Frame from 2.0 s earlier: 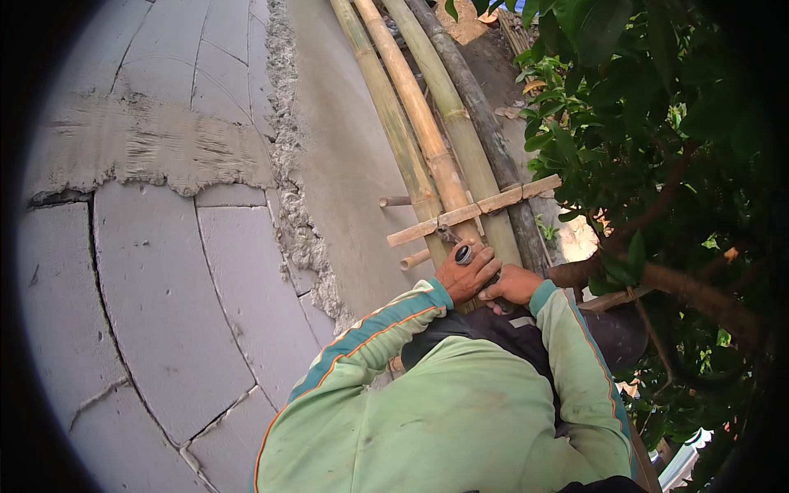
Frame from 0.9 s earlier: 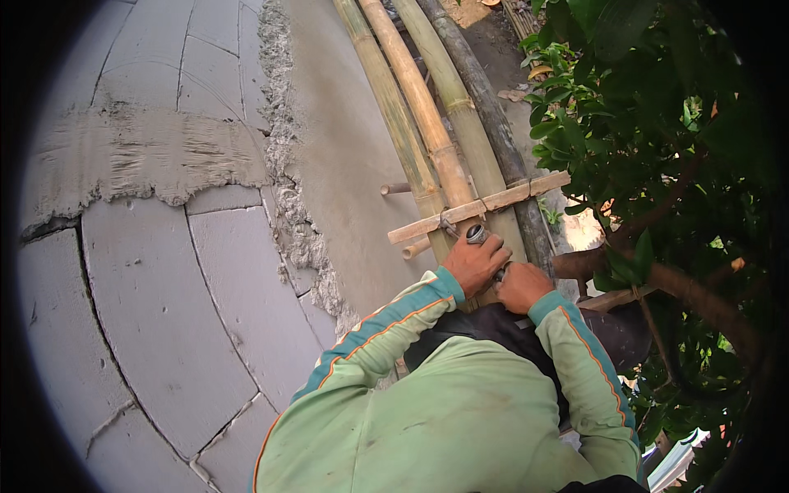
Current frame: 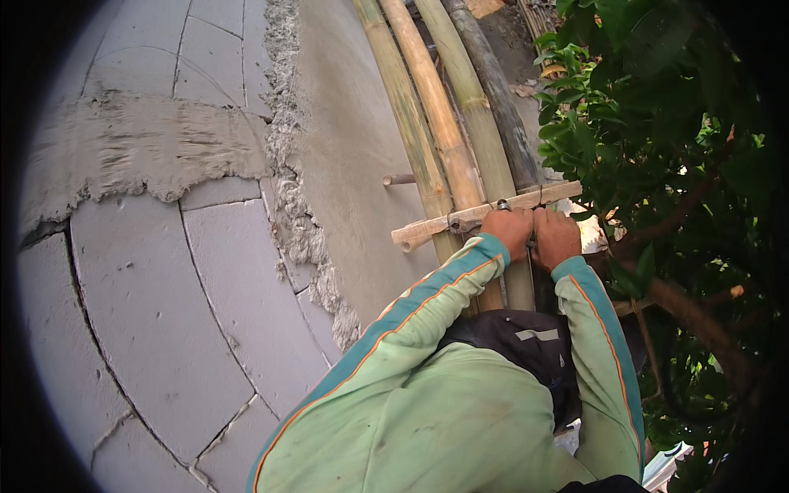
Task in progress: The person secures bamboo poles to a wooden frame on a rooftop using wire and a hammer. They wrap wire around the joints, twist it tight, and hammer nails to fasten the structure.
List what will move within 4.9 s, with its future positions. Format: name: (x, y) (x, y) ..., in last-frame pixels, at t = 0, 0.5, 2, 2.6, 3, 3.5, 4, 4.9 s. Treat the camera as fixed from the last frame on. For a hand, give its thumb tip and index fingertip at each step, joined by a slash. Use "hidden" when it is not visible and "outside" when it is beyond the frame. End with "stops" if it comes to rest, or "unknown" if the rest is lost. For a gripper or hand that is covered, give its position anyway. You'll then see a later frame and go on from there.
pincer pliers with black and orange handles: (531, 244) (495, 282) (521, 253) (499, 269) (520, 251) (488, 252) (499, 229) (484, 240)
left hand: (519, 245)/(522, 222) (493, 275)/(502, 263) (509, 255)/(510, 238) (500, 263)/(503, 246) (510, 247)/(510, 239) (454, 274)/(448, 245) (441, 235)/(420, 216) (447, 236)/(426, 219)
right hand: (539, 241)/(541, 223) (506, 295)/(520, 282) (532, 250)/(536, 245) (507, 269)/(515, 259) (526, 250)/(529, 244) (513, 280)/(517, 271) (525, 244)/(524, 208) (515, 257)/(517, 248)

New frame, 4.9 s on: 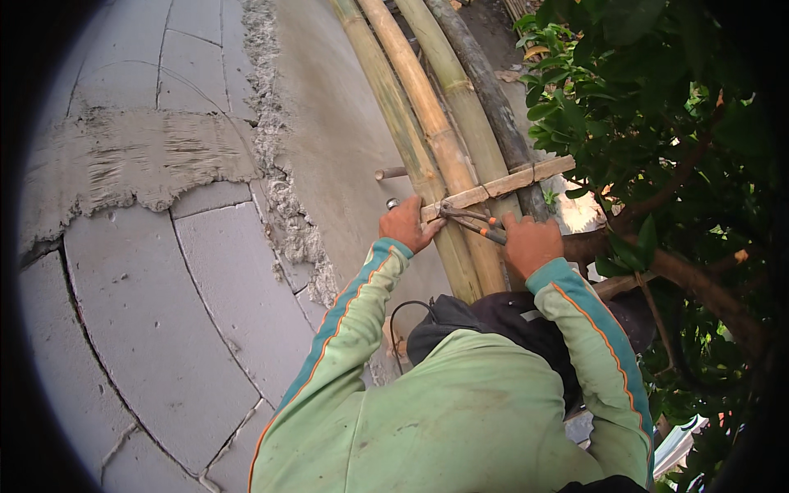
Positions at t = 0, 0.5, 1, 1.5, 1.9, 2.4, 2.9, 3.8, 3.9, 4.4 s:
pincer pliers with black and orange handles: (478, 223) (485, 217) (474, 219) (476, 227) (454, 259) (462, 274) (468, 266) (552, 254) (554, 252) (562, 246)
left hand: (442, 223)/(419, 207) (442, 222)/(420, 203) (438, 220)/(420, 207) (438, 224)/(418, 207) (437, 225)/(422, 205) (466, 247)/(474, 232) (456, 251)/(475, 236) (443, 202)/(442, 191) (442, 203)/(443, 192) (429, 240)/(434, 219)
right hand: (512, 237)/(513, 227) (516, 232)/(514, 223) (500, 221)/(509, 216) (506, 246)/(510, 238) (459, 262)/(442, 275) (467, 253)/(460, 252) (461, 293)/(474, 283) (547, 284)/(533, 252) (549, 278)/(536, 248) (556, 268)/(544, 242)

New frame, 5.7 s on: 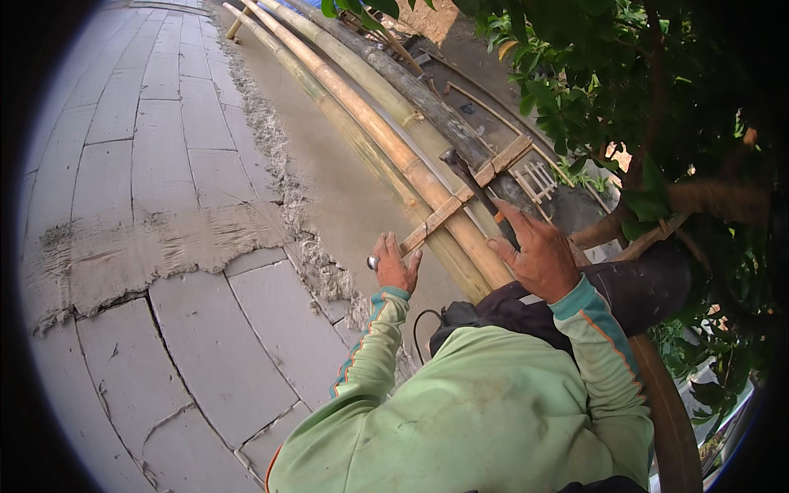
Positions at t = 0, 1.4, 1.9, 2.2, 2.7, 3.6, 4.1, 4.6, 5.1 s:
pincer pliers with black and orange handles: (487, 201) (561, 209) (518, 189) (566, 217) (590, 373) (581, 421) (596, 409) (584, 410) (593, 422)
left hand: (421, 255)/(401, 238) (421, 217)/(419, 230) (423, 221)/(420, 233) (425, 224)/(418, 228) (504, 201)/(489, 159) (488, 163)/(484, 139) (509, 134)/(490, 103) (674, 254)/(691, 229) (661, 236)/(675, 219)
right hand: (495, 241)/(498, 206) (547, 198)/(539, 197) (521, 185)/(514, 188) (563, 235)/(551, 223) (579, 385)/(595, 376) (571, 413)/(575, 424) (579, 407)/(589, 421) (571, 408)/(576, 419) (584, 419)/(589, 424)

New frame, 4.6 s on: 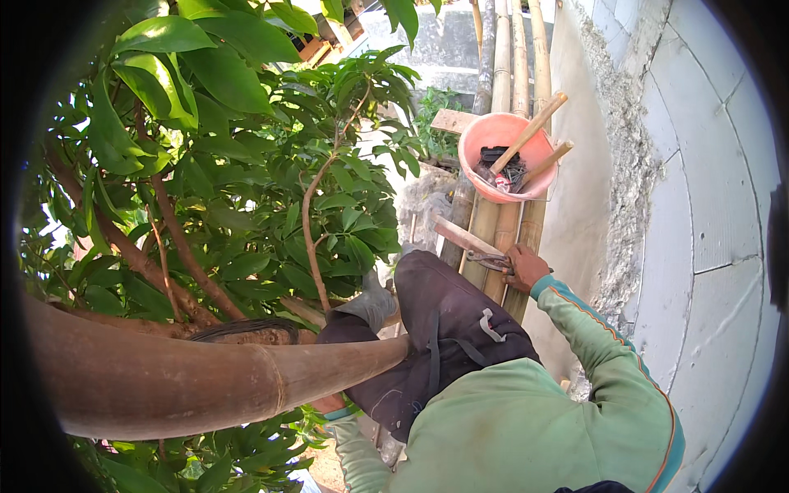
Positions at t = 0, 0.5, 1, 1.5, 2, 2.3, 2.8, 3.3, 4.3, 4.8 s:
pincer pliers with black and orange handles: (497, 263) (497, 241) (504, 241) (504, 241) (504, 241) (504, 241) (504, 241) (504, 241) (498, 235) (559, 152)
small bunch of metal nails: hidden hidden hidden hidden hidden (527, 162) (375, 241) (348, 293) (338, 322) (340, 316)
left hand: (319, 377)/(300, 369) (328, 369)/(312, 364) (327, 371)/(314, 367) (328, 370)/(317, 366) (330, 368)/(311, 365) (322, 352)/(295, 345) (341, 298)/(333, 286) (322, 285)/(338, 284) (330, 315)/(341, 314) (333, 313)/(343, 312)
right hand: (506, 277)/(512, 256) (502, 254)/(503, 238) (520, 174)/(521, 176) (521, 170)/(522, 172) (528, 166)/(528, 164) (532, 164)/(534, 165) (392, 246)/(395, 260) (402, 272)/(399, 282) (503, 253)/(507, 237) (542, 174)/(545, 176)

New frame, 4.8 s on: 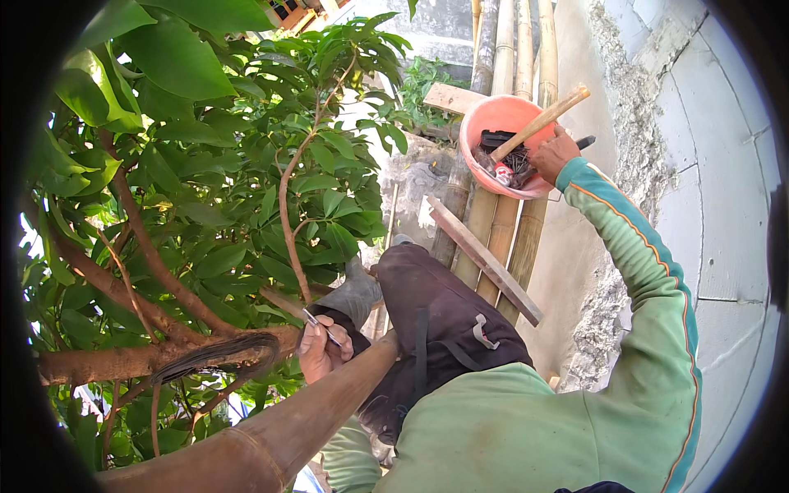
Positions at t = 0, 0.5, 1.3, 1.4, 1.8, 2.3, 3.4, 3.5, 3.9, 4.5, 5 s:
pincer pliers with black and orange handles: (570, 148) (570, 164) stops
hammer with a long wooden handle: (538, 124) (538, 124) (538, 124) (538, 124) (538, 124) (538, 124) (538, 124) (538, 124) (529, 119) (566, 135) (525, 312)
small bunch of metal nails: (323, 329) (316, 335) (321, 333) (320, 335) (322, 337) (323, 334) (321, 342) (327, 333) (311, 349) (352, 382) (389, 407)
left hand: (315, 326)/(326, 323) (311, 332)/(321, 327) (313, 331)/(322, 327) (313, 331)/(322, 328) (314, 333)/(324, 330) (314, 332)/(325, 328) (313, 335)/(323, 331) (315, 331)/(324, 328) (299, 347)/(301, 337) (320, 386)/(332, 385) (374, 399)/(386, 398)
right hand: (545, 167)/(547, 169) (506, 168)/(511, 159) (517, 156)/(518, 156) (515, 157)/(517, 156) (519, 149)/(519, 152) (516, 160)/(508, 163) (526, 150)/(521, 148) (530, 153)/(528, 152) (514, 142)/(515, 143) (540, 153)/(541, 140) (537, 286)/(542, 289)

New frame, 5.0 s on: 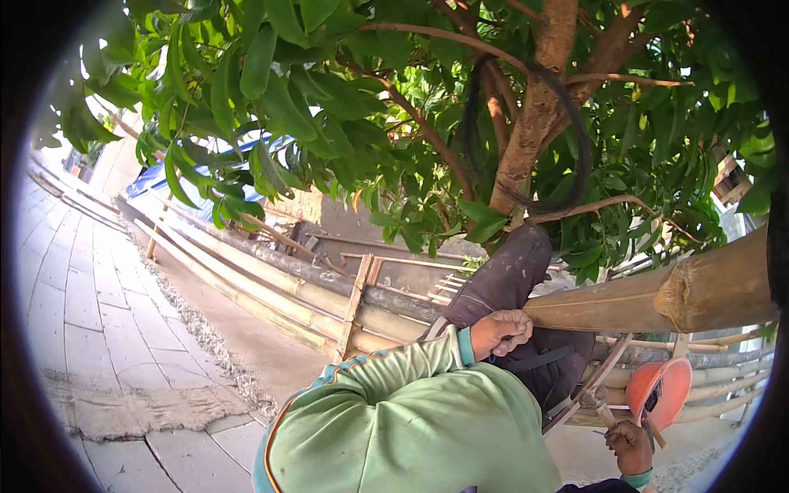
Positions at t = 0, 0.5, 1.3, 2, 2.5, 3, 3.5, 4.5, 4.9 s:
hammer with a long wooden handle: (616, 431) (461, 357) (344, 292) (296, 285) (285, 288) (293, 287) (275, 268) (313, 291) (313, 301)
small bunch of metal nails: (507, 339) (421, 322) (332, 298) hidden hidden hidden hidden hidden hidden
left hand: (518, 323)/(517, 334) (445, 367)/(457, 357) (340, 294)/(340, 295) (354, 294)/(350, 295) (356, 294)/(351, 292) (356, 294)/(351, 292) (333, 330)/(331, 332) (341, 361)/(344, 371) (343, 361)/(347, 371)
right hand: (617, 433)/(612, 437) (515, 372)/(519, 371) (422, 315)/(409, 272) (388, 300)/(374, 273) (373, 303)/(362, 278) (376, 302)/(369, 281) (373, 292)/(371, 265) (387, 299)/(387, 285) (390, 304)/(392, 288)

